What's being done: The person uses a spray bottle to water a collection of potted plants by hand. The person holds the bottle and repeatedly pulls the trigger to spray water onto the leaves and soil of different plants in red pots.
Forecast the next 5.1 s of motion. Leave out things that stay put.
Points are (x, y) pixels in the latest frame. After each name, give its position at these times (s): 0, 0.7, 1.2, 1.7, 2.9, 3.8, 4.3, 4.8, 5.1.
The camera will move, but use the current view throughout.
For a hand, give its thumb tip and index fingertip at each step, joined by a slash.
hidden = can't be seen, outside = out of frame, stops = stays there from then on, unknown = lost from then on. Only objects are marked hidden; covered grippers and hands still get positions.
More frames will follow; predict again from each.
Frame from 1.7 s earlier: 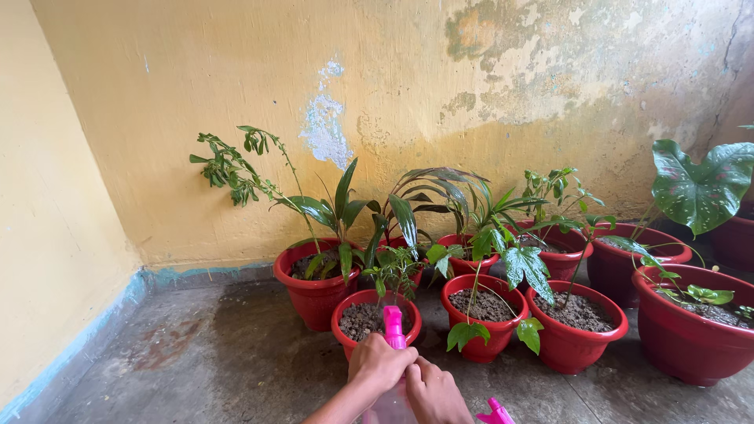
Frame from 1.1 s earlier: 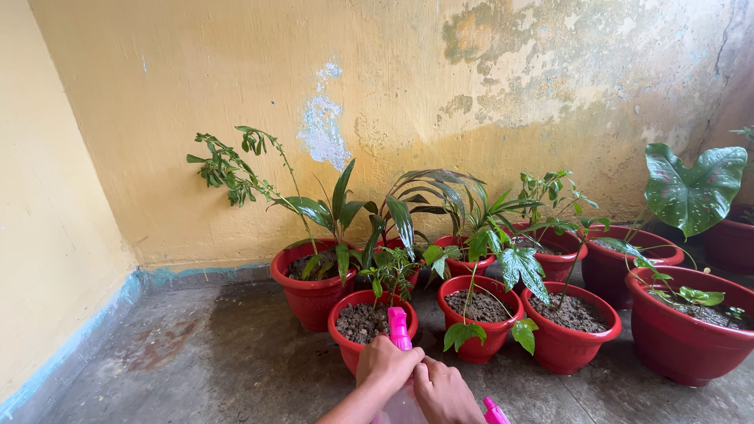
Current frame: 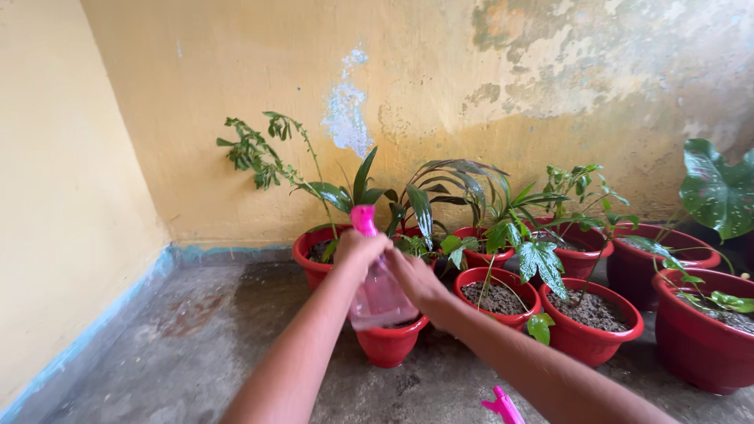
clear spray bottle with pink trigger: (377, 280) (376, 249) (372, 237) (363, 242) (357, 245) (346, 249) stops
left hand: (388, 244)/(381, 249) (386, 209)/(369, 225) (384, 201)/(362, 207) (378, 200)/(360, 222) (368, 208)/(354, 221) (357, 213)/(343, 226) (357, 219)/(346, 230) (353, 220)/(346, 228) (351, 218)/(340, 228)
right hand: (391, 249)/(387, 267) (392, 215)/(375, 239) (405, 209)/(386, 242) (400, 213)/(382, 245) (391, 215)/(376, 249) (378, 220)/(365, 254) (377, 220)/(360, 254) stops

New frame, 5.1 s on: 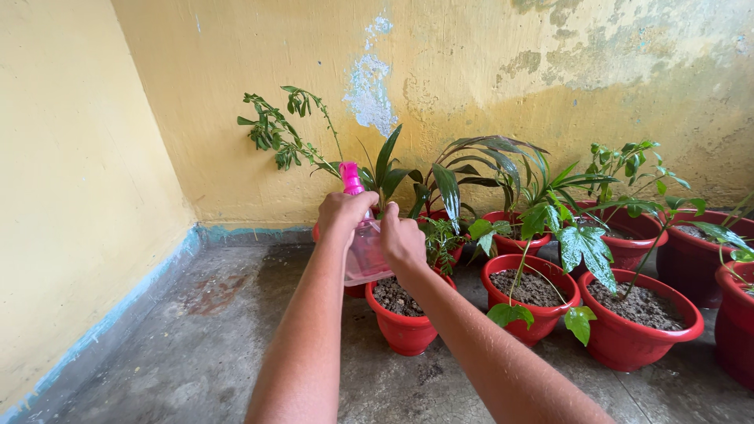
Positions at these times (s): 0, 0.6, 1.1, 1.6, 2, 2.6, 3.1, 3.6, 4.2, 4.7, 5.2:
clear spray bottle with pink trigger: (364, 239) (360, 244) (358, 244) (352, 246) (352, 246) (356, 243) (355, 244) (360, 246) (355, 247) (379, 218) (408, 182)
left hand: (373, 202)/(362, 213) (371, 203)/(363, 210) (368, 204)/(364, 213) (361, 208)/(351, 219) (363, 212)/(350, 222) (368, 205)/(362, 210) (364, 206)/(351, 215) (364, 207)/(352, 218) (359, 208)/(348, 219) (384, 167)/(384, 199) (377, 138)/(388, 176)
right hand: (398, 203)/(381, 238) (391, 203)/(379, 240) (388, 202)/(376, 242) (380, 204)/(365, 244) (378, 205)/(366, 243) (381, 203)/(373, 239) (382, 200)/(370, 238) (383, 201)/(377, 238) (378, 202)/(369, 240) (413, 194)/(397, 214) (417, 143)/(392, 160)

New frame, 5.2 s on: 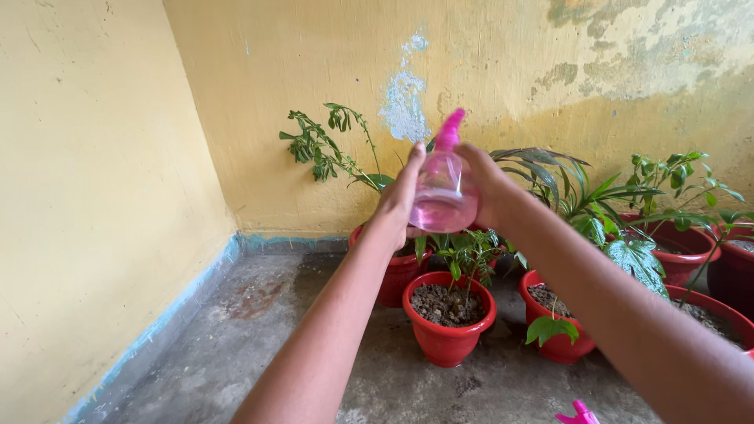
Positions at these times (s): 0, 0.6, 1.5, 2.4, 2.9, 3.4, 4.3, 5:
clear spray bottle with pink trigger: (444, 188) (452, 187) (461, 179) (458, 190) (457, 197) (460, 203) (452, 211) (454, 208)
left hand: (416, 147)/(423, 182) (427, 124)/(435, 166) (452, 114)/(447, 172) (431, 124)/(440, 169) (431, 135)/(436, 170) (431, 143)/(428, 170) (421, 155)/(419, 184) (424, 151)/(425, 186)
right hand: (454, 151)/(429, 168) (437, 149)/(424, 167) (458, 121)/(434, 156) (434, 137)/(429, 159) (434, 149)/(434, 167) (434, 156)/(432, 175) stops

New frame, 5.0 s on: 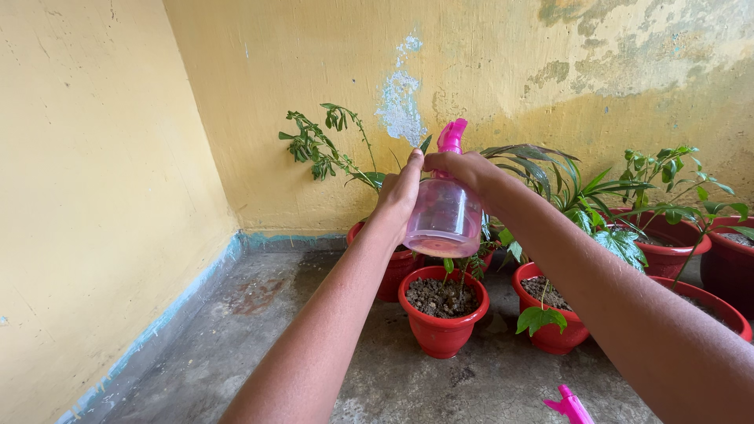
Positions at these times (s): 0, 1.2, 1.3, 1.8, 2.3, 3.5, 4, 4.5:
left hand: (415, 152)/(417, 186) (414, 163)/(420, 189) (414, 163)/(423, 189) (412, 166)/(414, 188) (414, 167)/(420, 189) (412, 171)/(415, 193) (408, 165)/(401, 192) (417, 157)/(429, 187)
right hand: (426, 160)/(429, 178) (423, 165)/(427, 178) (423, 163)/(427, 176) (424, 166)/(430, 179) (425, 165)/(432, 180) (426, 167)/(429, 181) (421, 171)/(430, 186) (419, 173)/(416, 188)

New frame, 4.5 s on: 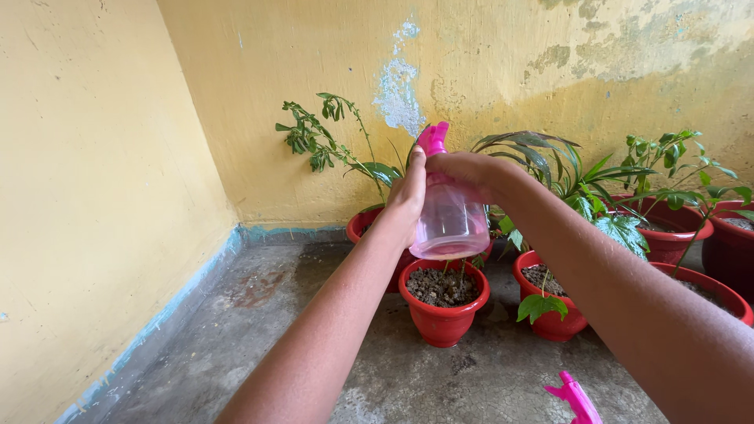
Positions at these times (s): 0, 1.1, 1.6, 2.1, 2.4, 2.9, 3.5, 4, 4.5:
clear spray bottle with pink trigger: (445, 207) (432, 213) (425, 220) (407, 213) (393, 210) (386, 213) (401, 216) (391, 223) (397, 214)
left hand: (416, 148)/(429, 179) (400, 156)/(405, 192) (388, 164)/(403, 193) (379, 150)/(384, 185) (371, 145)/(390, 179) (365, 151)/(371, 177) (373, 155)/(385, 192) (388, 152)/(380, 180) (390, 132)/(381, 176)
right hand: (418, 164)/(415, 180) (402, 174)/(402, 176) (396, 180)/(401, 188) (384, 172)/(385, 177) (369, 167)/(371, 173) (362, 170)/(365, 176) (399, 198)/(393, 187) (365, 181)/(370, 189) (377, 166)/(399, 181)

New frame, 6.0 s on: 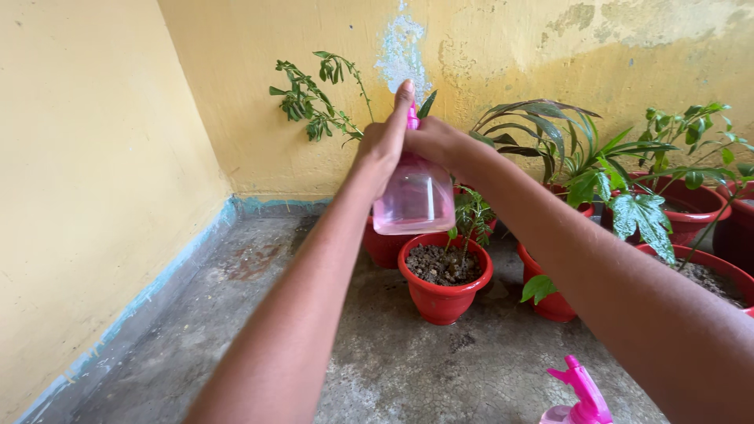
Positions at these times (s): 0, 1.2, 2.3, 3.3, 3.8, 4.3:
left hand: (403, 84)/(408, 143) (416, 84)/(411, 139) (420, 101)/(408, 153) (415, 100)/(406, 154) (408, 102)/(399, 157) (406, 104)/(399, 155)
right hand: (394, 145)/(398, 155) (396, 139)/(404, 156) (395, 152)/(405, 166) (394, 154)/(413, 166) (388, 154)/(398, 166) (382, 149)/(404, 166)

